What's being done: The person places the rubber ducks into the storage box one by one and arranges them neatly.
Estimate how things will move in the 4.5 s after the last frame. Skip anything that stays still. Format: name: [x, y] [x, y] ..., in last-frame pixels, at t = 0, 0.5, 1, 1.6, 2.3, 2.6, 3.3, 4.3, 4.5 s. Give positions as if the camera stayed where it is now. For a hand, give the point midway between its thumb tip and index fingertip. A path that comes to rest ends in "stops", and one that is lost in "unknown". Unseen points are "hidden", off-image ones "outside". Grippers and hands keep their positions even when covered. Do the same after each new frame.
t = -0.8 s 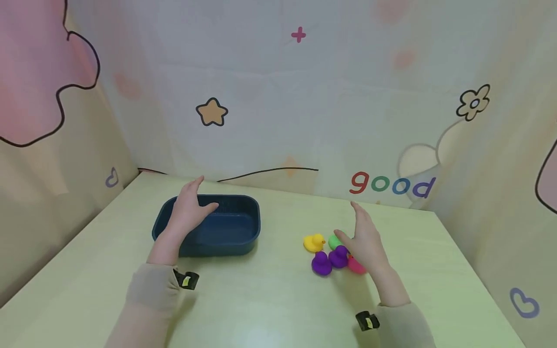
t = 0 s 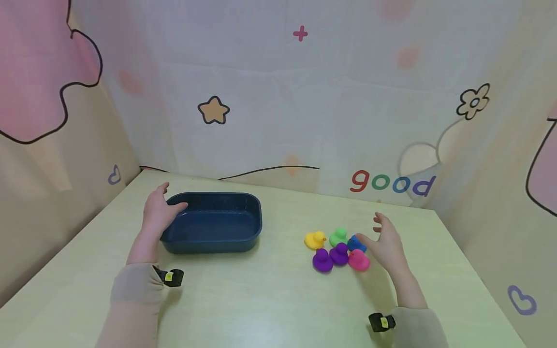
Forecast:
dark blue storage box: [209, 222] [209, 222] [209, 222] [209, 222] [209, 223] [211, 223] [216, 225] [231, 231] [235, 232]
left hand: [186, 191] [172, 197] [174, 205] [176, 207] [176, 210] [178, 211] [183, 212] [198, 215] [202, 215]
right hand: [364, 220] [364, 228] [362, 236] [356, 241] [351, 247] [352, 249] [353, 250] [360, 248] [359, 250]

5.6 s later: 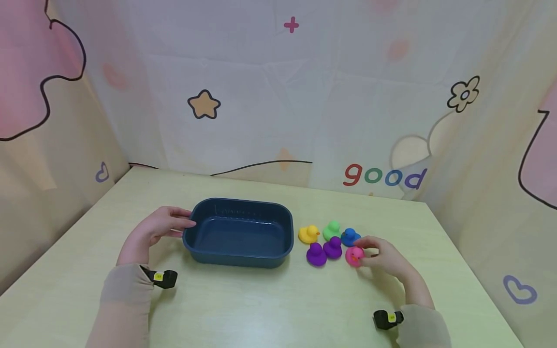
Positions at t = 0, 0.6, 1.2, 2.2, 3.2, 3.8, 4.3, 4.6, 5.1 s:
pink rubber duck: [354, 256] [354, 257] [355, 255] [370, 237] [321, 208] [277, 195] [250, 190] [237, 192] [223, 197]
right hand: [351, 246] [350, 251] [351, 251] [363, 229] [321, 203] [278, 191] [253, 186] [239, 188] [226, 192]

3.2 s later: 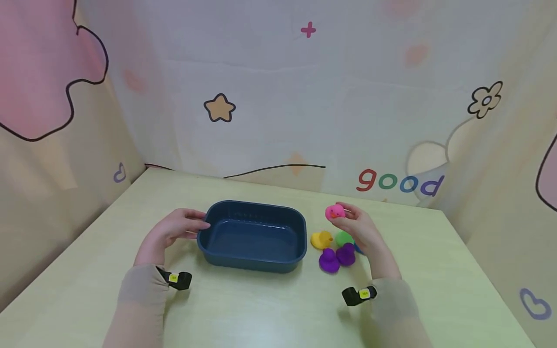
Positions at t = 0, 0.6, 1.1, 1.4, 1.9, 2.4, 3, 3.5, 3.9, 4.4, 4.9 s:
pink rubber duck: [335, 213] [290, 199] [263, 193] [251, 195] [236, 200] [228, 206] [224, 221] [223, 226] stops
right hand: [335, 208] [292, 195] [266, 189] [252, 191] [240, 195] [232, 201] [228, 216] [229, 221] [228, 222] [229, 220] [232, 212]

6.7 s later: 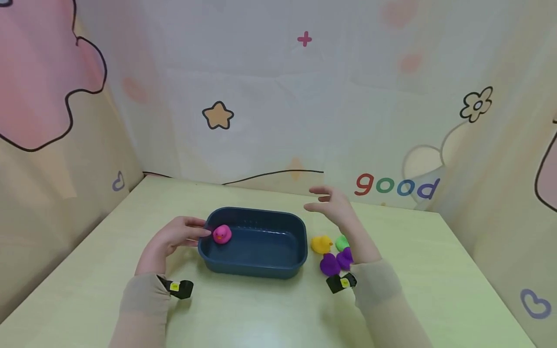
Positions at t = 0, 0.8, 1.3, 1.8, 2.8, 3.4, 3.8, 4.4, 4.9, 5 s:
right hand: [309, 196] [350, 205] [363, 218] [364, 229] [359, 236] [359, 238] [360, 238] [365, 236] [364, 242] [364, 243]

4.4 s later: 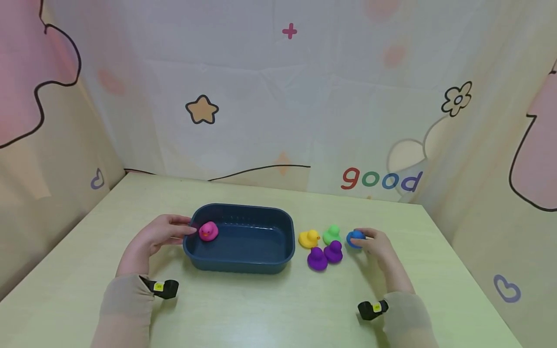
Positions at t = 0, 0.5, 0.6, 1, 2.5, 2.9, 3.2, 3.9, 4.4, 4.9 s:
blue rubber duck: [355, 240] [354, 243] [355, 245] [355, 249] stops
right hand: [351, 230] [350, 235] [351, 236] [351, 241] [362, 232] [367, 231] [364, 237] [357, 239] [352, 244] [352, 244]

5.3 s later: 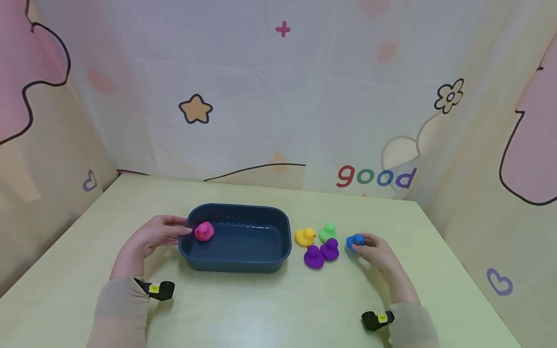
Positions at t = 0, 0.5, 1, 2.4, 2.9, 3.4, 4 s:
blue rubber duck: [355, 243] [363, 235] [356, 228] [294, 188] [266, 191] [241, 199] [231, 208]
right hand: [352, 235] [358, 229] [353, 223] [294, 186] [268, 188] [244, 195] [234, 204]

